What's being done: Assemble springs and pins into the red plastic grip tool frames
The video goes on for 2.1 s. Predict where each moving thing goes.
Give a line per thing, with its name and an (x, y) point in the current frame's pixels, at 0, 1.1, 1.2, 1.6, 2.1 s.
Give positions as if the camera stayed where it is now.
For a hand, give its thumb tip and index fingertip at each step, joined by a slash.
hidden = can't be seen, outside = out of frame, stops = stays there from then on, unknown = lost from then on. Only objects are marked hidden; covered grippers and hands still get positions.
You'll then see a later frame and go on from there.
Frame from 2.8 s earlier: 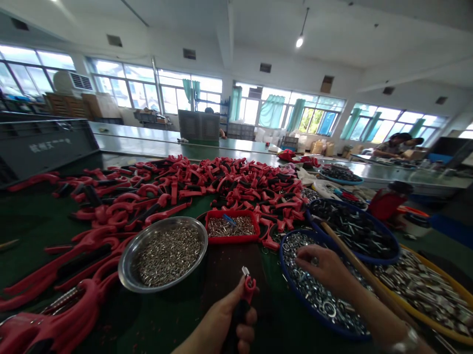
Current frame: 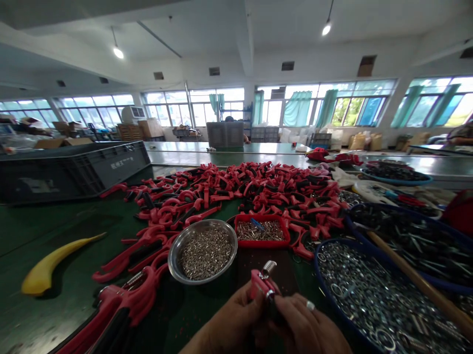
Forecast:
left hand: (261, 294)/(271, 301) (267, 277)/(272, 283) (269, 277)/(272, 286) (267, 273)/(270, 286) (282, 290)/(277, 294)

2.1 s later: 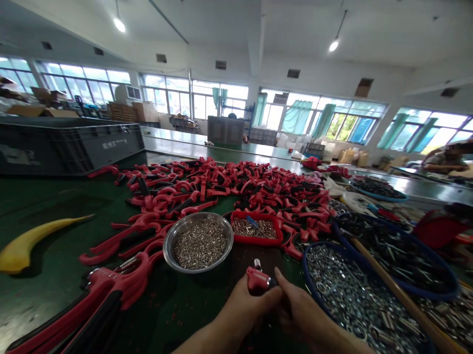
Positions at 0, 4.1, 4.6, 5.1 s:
red gripper handle with metal spring: (257, 281) (272, 271) hidden hidden
left hand: (279, 283)/(272, 287) (290, 307)/(265, 267) (205, 195)/(200, 192) (230, 191)/(229, 192)

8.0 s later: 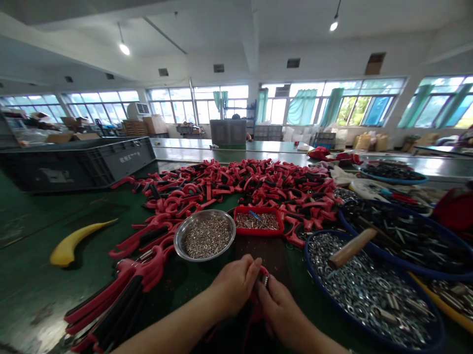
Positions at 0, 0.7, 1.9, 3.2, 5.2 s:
red gripper handle with metal spring: (261, 285) (264, 277) stops
red gripper handle with curved hook: (256, 303) (265, 255) (259, 256) (260, 257) (250, 259)
left hand: (262, 263)/(258, 273) (275, 300)/(268, 247) (267, 259)/(259, 256) (271, 315)/(264, 260) (267, 306)/(253, 269)
right hand: (256, 280)/(250, 280) (265, 217)/(266, 212) (280, 256)/(280, 261) (338, 262)/(332, 254) unknown

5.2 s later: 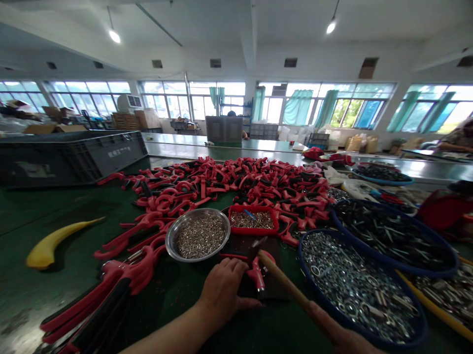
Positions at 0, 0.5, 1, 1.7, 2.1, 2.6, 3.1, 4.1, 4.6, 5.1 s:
red gripper handle with metal spring: (257, 276) (263, 278) (266, 277) (248, 260) (246, 258) (247, 262) (249, 265) hidden hidden hidden
red gripper handle with curved hook: (245, 260) (254, 259) (256, 257) (259, 278) (258, 278) (259, 280) (264, 287) hidden hidden hidden
wooden-handled hammer: hidden hidden (340, 267) (364, 258) stops
left hand: (262, 308)/(248, 269) (269, 307)/(256, 266) (273, 308)/(265, 261) (249, 260)/(239, 269) (246, 260)/(240, 243) (251, 273)/(243, 250) (261, 275)/(250, 251) unknown

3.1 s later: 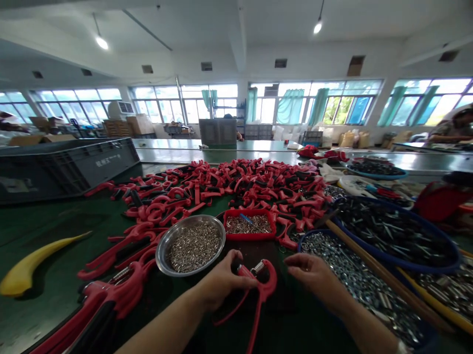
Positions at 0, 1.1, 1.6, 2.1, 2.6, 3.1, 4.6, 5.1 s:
red gripper handle with metal spring: (245, 273) hidden hidden hidden (242, 287) (246, 270) (242, 266) (243, 267)
red gripper handle with curved hook: (262, 297) hidden hidden hidden (260, 319) (250, 295) (252, 290) (252, 290)
small blue-handled screwdriver: (248, 220) (248, 220) (248, 220) (248, 220) (248, 220) (248, 220) (270, 257) (274, 258)
right hand: (286, 266)/(282, 262) (255, 278)/(250, 286) (257, 279)/(253, 292) (263, 275)/(256, 283) (281, 272)/(265, 274) (266, 271)/(263, 273) (262, 255)/(263, 251) (261, 258)/(271, 252)

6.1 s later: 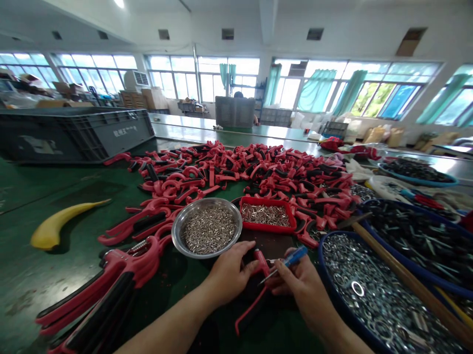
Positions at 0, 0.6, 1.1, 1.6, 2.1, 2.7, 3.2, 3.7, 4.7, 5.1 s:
small blue-handled screwdriver: (287, 264) (299, 261) (290, 256) (298, 255) (285, 262) (288, 203) (284, 208) stops
left hand: (256, 261)/(256, 243) (258, 263)/(255, 243) (258, 263)/(257, 243) (258, 264)/(257, 243) (258, 263)/(256, 242) (226, 235)/(227, 227) unknown
right hand: (279, 257)/(287, 254) (283, 258)/(295, 254) (276, 251)/(285, 249) (285, 250)/(297, 247) (273, 259)/(283, 256) (280, 206)/(286, 205) unknown

